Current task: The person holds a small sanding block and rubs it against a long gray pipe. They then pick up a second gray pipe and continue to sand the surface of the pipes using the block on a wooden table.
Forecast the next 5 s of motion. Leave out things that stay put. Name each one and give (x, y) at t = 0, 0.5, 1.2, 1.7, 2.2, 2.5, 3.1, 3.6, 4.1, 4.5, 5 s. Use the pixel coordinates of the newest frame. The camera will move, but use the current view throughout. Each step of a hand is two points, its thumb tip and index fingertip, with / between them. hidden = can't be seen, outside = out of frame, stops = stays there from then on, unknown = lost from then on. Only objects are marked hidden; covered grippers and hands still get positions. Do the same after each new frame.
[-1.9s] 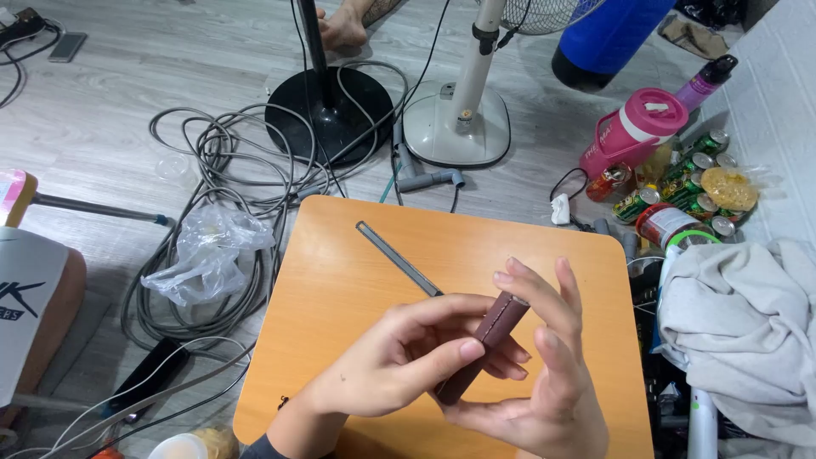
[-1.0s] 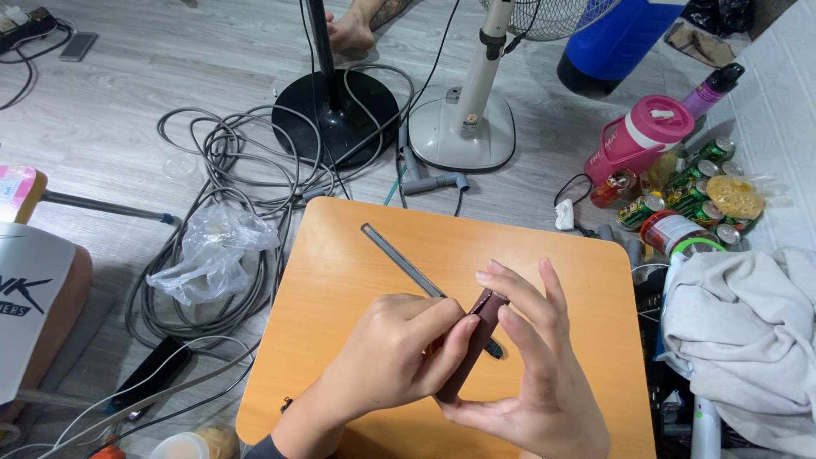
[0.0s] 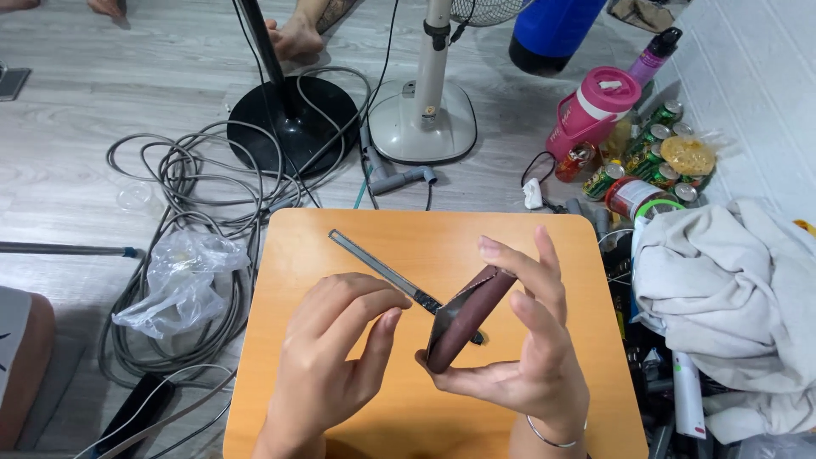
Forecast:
maroon sandpaper roll: (469, 319) (449, 353) (443, 313) (442, 309) (442, 325) (440, 345) (435, 350) (435, 338) (421, 344) stops
left hand: (398, 315)/(402, 306) (435, 371)/(448, 324) (444, 332)/(441, 293) (447, 328)/(441, 284) (451, 350)/(447, 299) (415, 349)/(426, 309) (421, 333)/(415, 350) (434, 343)/(416, 354) (436, 346)/(406, 359) (437, 353)/(412, 366) (431, 343)/(412, 353)
right hand: (421, 346)/(509, 292) (409, 392)/(484, 331) (413, 344)/(468, 286) (411, 337)/(457, 286) (405, 354)/(461, 303) (410, 374)/(469, 325) (405, 382)/(455, 322) (398, 382)/(455, 327) (391, 382)/(442, 330) (392, 379)/(445, 338) (388, 378)/(436, 331)

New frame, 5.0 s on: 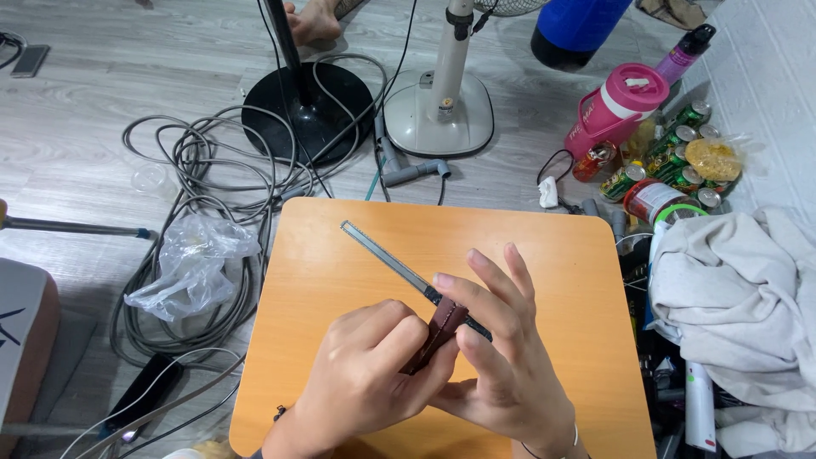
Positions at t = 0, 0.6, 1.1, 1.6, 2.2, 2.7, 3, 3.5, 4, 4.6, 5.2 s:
maroon sandpaper roll: (436, 337) (445, 350) (454, 341) (451, 354) (453, 364) (450, 335) (442, 304) (457, 318) (442, 300) (449, 312) (456, 336)
left hand: (445, 337)/(426, 346) (455, 366)/(425, 375) (463, 340)/(437, 354) (450, 358)/(431, 348) (439, 348)/(436, 352) (475, 350)/(441, 330) (446, 322)/(440, 286) (439, 325)/(446, 284) (449, 325)/(436, 291) (456, 325)/(445, 298) (476, 354)/(447, 322)
right hand: (398, 369)/(454, 326) (401, 390)/(475, 344) (412, 373)/(464, 342) (410, 385)/(471, 339) (410, 383)/(488, 348) (416, 353)/(474, 322) (418, 370)/(476, 287) (449, 356)/(496, 291) (416, 347)/(461, 298) (423, 339)/(463, 300) (422, 361)/(476, 324)

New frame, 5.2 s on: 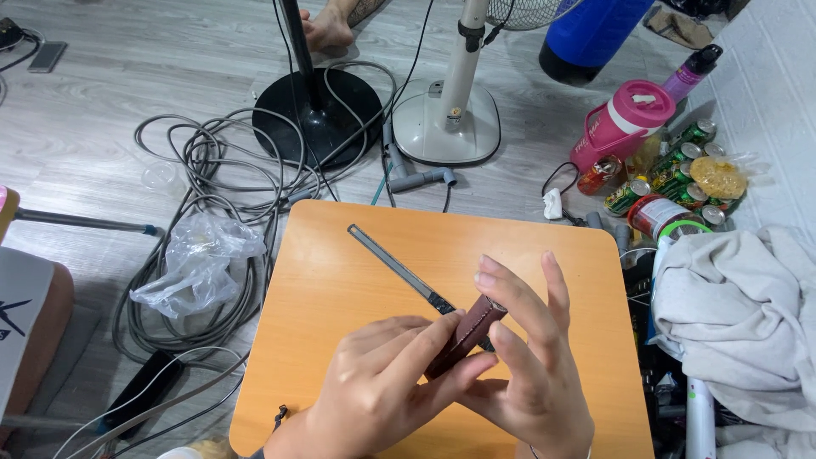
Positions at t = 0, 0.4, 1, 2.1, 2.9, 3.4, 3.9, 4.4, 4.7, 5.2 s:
maroon sandpaper roll: (465, 337) (467, 351) (468, 354) (466, 332) (477, 332) (486, 345) (485, 338) (481, 328) stops
left hand: (485, 355)/(458, 322) (480, 390)/(465, 328) (457, 354)/(448, 351) (440, 335)/(448, 326) (450, 337)/(453, 332) (482, 367)/(467, 342) (459, 339)/(457, 338) (457, 333)/(455, 332) stops
right hand: (429, 362)/(488, 324) (432, 391)/(502, 337) (416, 395)/(501, 335) (414, 371)/(497, 306) (420, 370)/(509, 314) (429, 374)/(525, 331) (433, 365)/(522, 324) (438, 364)/(516, 310) (435, 362)/(513, 307) (434, 357)/(506, 302)

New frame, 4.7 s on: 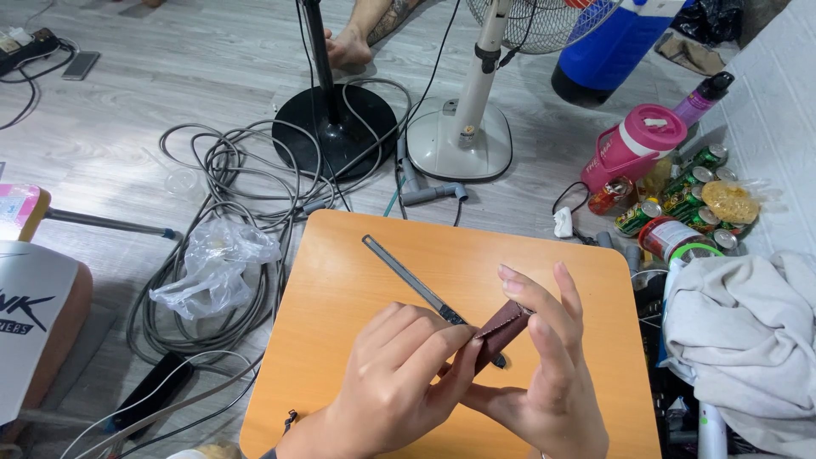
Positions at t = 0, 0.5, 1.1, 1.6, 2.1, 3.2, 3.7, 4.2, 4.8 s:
maroon sandpaper roll: (496, 335) (495, 334) (504, 345) (473, 315) (481, 328) (503, 361) (494, 349) (477, 320) (477, 296)
left hand: (470, 339)/(472, 337) (476, 340)/(474, 336) (519, 370)/(492, 335) (483, 335)/(466, 309) (492, 343)/(467, 324) (477, 362)/(498, 335) (471, 363)/(497, 332) (484, 343)/(478, 297) (471, 319)/(483, 276)
right hand: (448, 370)/(531, 316) (447, 365)/(524, 311) (460, 367)/(528, 320) (442, 344)/(509, 304) (438, 348)/(505, 303) (452, 379)/(531, 347) (449, 374)/(511, 329) (444, 348)/(507, 294) (490, 367)/(529, 308)

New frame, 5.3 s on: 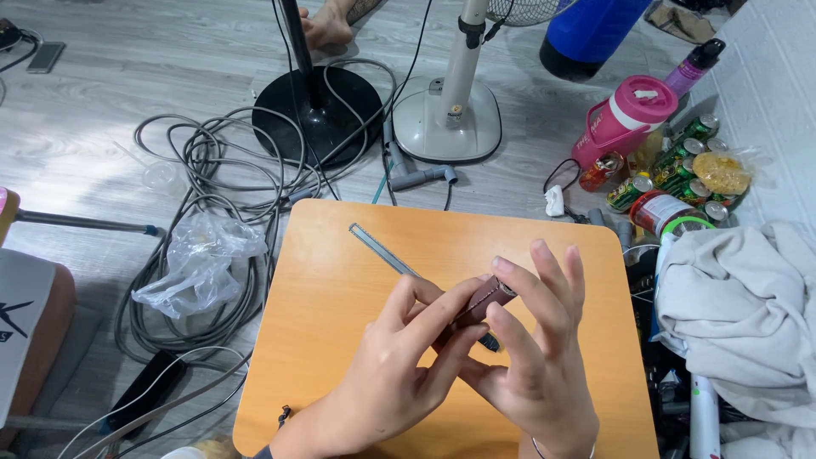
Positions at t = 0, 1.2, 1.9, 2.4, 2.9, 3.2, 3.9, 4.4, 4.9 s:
maroon sandpaper roll: (476, 309) (489, 381) (477, 369) (474, 337) (477, 332) (511, 388) (448, 291) (497, 366) (346, 289)
left hand: (472, 334)/(481, 285) (490, 418)/(497, 358) (452, 368)/(476, 364) (489, 368)/(478, 322) (463, 353)/(474, 303) (477, 392)/(494, 346) (430, 330)/(436, 278) (446, 349)/(461, 312) (337, 302)/(331, 262)
right hand: (438, 329)/(491, 310) (500, 422)/(523, 408) (418, 405)/(506, 389) (432, 369)/(492, 323) (434, 425)/(510, 319) (476, 397)/(485, 349) (464, 367)/(454, 329) (456, 370)/(478, 323) (767, 398)/(767, 350)

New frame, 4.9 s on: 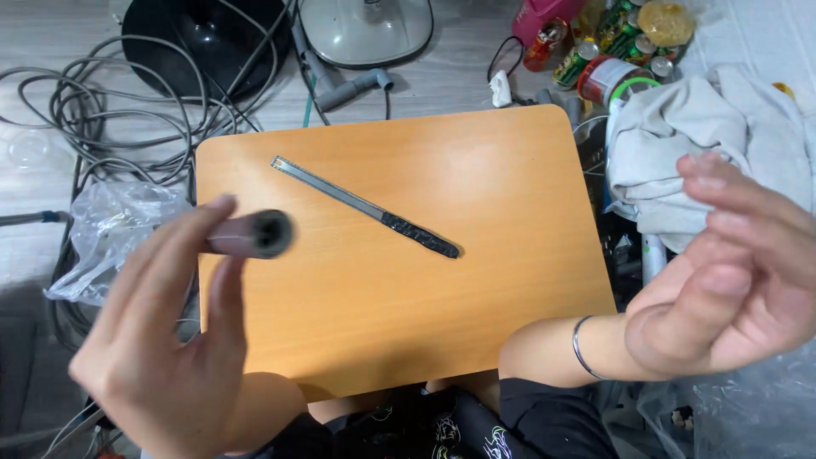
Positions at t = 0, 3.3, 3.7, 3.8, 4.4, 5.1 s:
maroon sandpaper roll: (249, 235) hidden hidden (116, 198) (168, 233) (173, 231)
long gray pipe: hidden outside (585, 246) (552, 259) (532, 266) (557, 255)
long gray pipe: hidden outside (602, 225) (572, 228) (573, 256) (627, 356)
right hand: (716, 264)/(717, 212) outside (574, 216)/(584, 218) (533, 213)/(547, 222) (532, 236)/(554, 226) (569, 301)/(590, 296)

